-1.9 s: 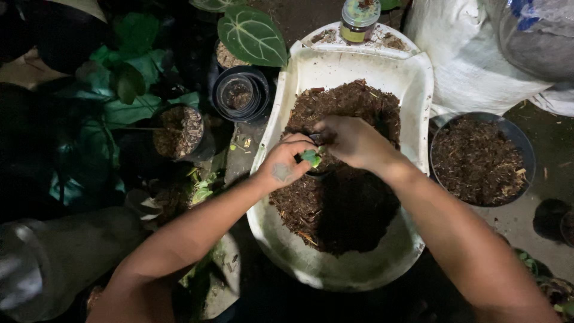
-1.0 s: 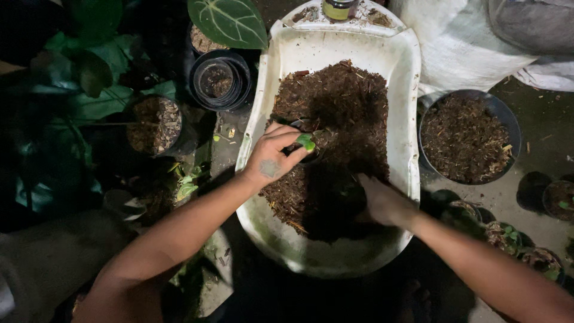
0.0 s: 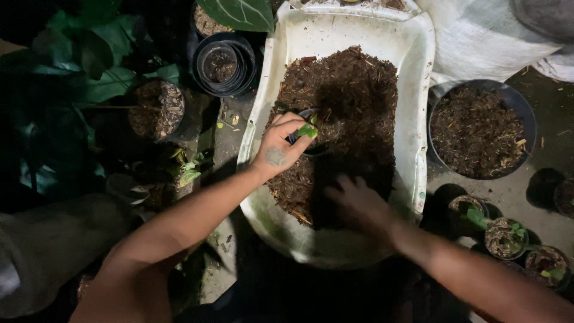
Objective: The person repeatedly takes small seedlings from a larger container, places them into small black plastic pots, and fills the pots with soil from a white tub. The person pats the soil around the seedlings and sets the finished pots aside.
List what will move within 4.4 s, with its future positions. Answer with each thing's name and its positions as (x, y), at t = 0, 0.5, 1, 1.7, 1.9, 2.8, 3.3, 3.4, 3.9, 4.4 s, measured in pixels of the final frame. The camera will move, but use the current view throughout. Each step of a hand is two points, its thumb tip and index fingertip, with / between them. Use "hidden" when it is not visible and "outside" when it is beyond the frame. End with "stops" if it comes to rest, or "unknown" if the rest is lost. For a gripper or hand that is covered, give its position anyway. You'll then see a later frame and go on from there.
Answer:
small black pot with green seedling: (309, 135) (318, 135) (315, 140) (315, 136) (316, 135) (321, 135) (322, 137) stops
left hand: (311, 136)/(312, 131) (314, 140)/(313, 132) (316, 149)/(314, 138) (313, 143)/(311, 131) (313, 142)/(311, 130) (316, 142)/(318, 132) (316, 143)/(316, 131) (315, 142)/(316, 131) (317, 144)/(318, 134) (314, 142)/(322, 138)
right hand: (343, 213)/(324, 192) (337, 156)/(343, 112) (331, 112)/(312, 94) (351, 112)/(358, 93) (351, 131)/(352, 106) (345, 123)/(344, 116) (368, 200)/(357, 173) (363, 195)/(364, 161) (349, 149)/(335, 116) (334, 163)/(322, 150)

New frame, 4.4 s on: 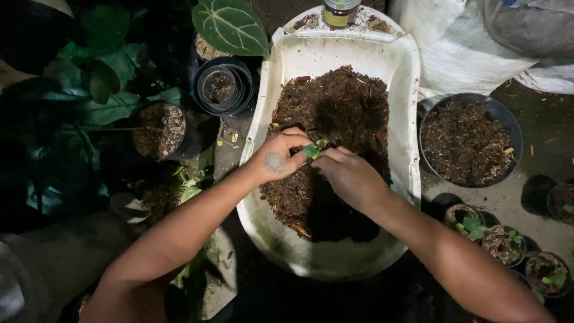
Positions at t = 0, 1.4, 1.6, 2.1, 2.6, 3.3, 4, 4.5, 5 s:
left hand: (307, 154)/(314, 150) (313, 170)/(304, 143) (316, 168)/(307, 151) (315, 167)/(303, 136) (303, 159)/(302, 146) (296, 146)/(295, 140) (304, 141)/(304, 138) (301, 139)/(300, 145) (306, 172)/(299, 144)
right hand: (327, 174)/(314, 162) (337, 168)/(340, 141) (338, 146)/(334, 111) (317, 133)/(300, 110) (336, 155)/(340, 144) (330, 166)/(323, 159) (330, 151)/(329, 144) (345, 188)/(347, 152) (360, 206)/(348, 184)

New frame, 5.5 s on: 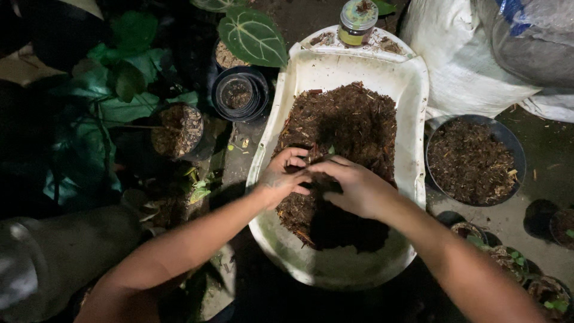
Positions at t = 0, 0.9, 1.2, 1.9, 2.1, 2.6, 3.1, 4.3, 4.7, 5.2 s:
left hand: (309, 177)/(308, 155) (312, 186)/(300, 156) (315, 174)/(305, 155) (318, 173)/(320, 156) (312, 166)/(304, 145) (322, 158)/(322, 154) (315, 150)/(314, 153) (322, 180)/(316, 164) (314, 184)/(310, 177) (312, 155)/(310, 154)
right hand: (328, 199)/(315, 173) (341, 190)/(336, 177) (337, 185)/(332, 169) (333, 176)/(335, 166) (341, 169)/(344, 156) (334, 149)/(333, 148) (349, 155)/(338, 150) (344, 194)/(344, 174) (373, 223)/(359, 203) (381, 186)/(373, 165)

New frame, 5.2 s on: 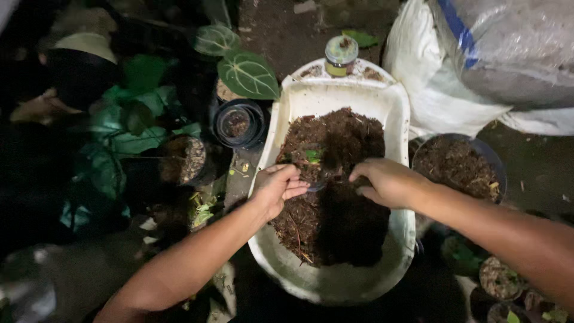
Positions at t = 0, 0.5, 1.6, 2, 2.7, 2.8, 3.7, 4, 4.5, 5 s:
small black pot with green seedling: (312, 169) (305, 169) (305, 188) (305, 189) (310, 189) (310, 190) (318, 193) (324, 193) (329, 184) (335, 194)
left hand: (297, 169)/(296, 168) (289, 174)/(287, 170) (293, 204)/(285, 190) (296, 198)/(287, 191) (310, 202)/(304, 189) (310, 197)/(303, 189) (299, 197)/(298, 188) (303, 197)/(304, 184) (308, 189)/(307, 181) (320, 189)/(316, 183)
right hand: (358, 194)/(350, 176) (325, 180)/(312, 161) (331, 203)/(318, 197) (332, 201)/(321, 194) (324, 193)/(322, 179) (323, 194)/(322, 183) (351, 212)/(349, 197) (340, 183)/(334, 167) (355, 175)/(350, 167) (339, 177)/(340, 171)

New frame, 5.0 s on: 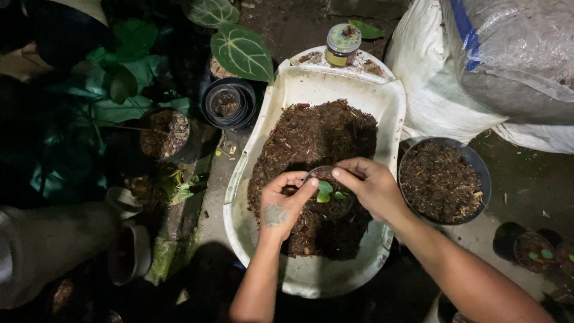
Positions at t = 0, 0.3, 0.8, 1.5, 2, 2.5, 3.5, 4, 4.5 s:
small black pot with green seedling: (328, 191) (327, 183) (305, 179) (294, 193) (307, 190) (322, 197) (324, 212) (318, 197) (318, 190)
left hand: (315, 184)/(312, 178) (310, 180)/(308, 166) (311, 202)/(284, 173) (298, 220)/(275, 185) (313, 216)/(280, 204) (319, 222)/(300, 213) (325, 241)/(315, 183) (330, 226)/(304, 170) (326, 219)/(313, 190)
right hand: (335, 175)/(336, 169) (337, 172)/(337, 163) (338, 178)/(333, 153) (310, 224)/(309, 190) (341, 187)/(345, 159) (341, 168)/(334, 164) (352, 210)/(327, 177) (344, 223)/(331, 176) (329, 214)/(328, 185)

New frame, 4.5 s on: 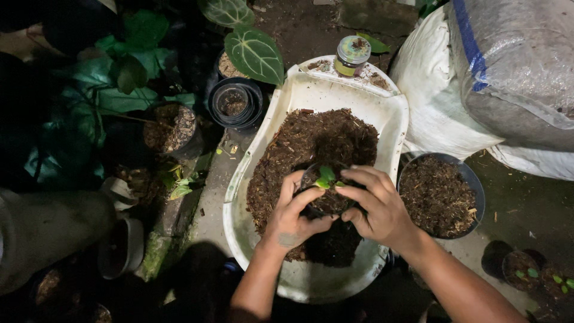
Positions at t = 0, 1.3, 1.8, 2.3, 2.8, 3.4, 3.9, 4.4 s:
small black pot with green seedling: (327, 190) (335, 182) (335, 184) (332, 182) (316, 194) (317, 201) (318, 211) (329, 188)
left hand: (332, 219)/(323, 190) (338, 211)/(334, 198) (337, 208)/(321, 187) (332, 207)/(307, 167) (300, 192)/(299, 188) (306, 194)/(304, 185) (314, 188)/(314, 198) (314, 176)/(313, 176)
right hand: (337, 214)/(338, 185) (354, 211)/(345, 207) (349, 207)/(362, 191) (357, 181)/(353, 170) (334, 190)/(333, 181) (330, 187)/(333, 193) (326, 193)/(336, 200) (345, 191)/(347, 181)

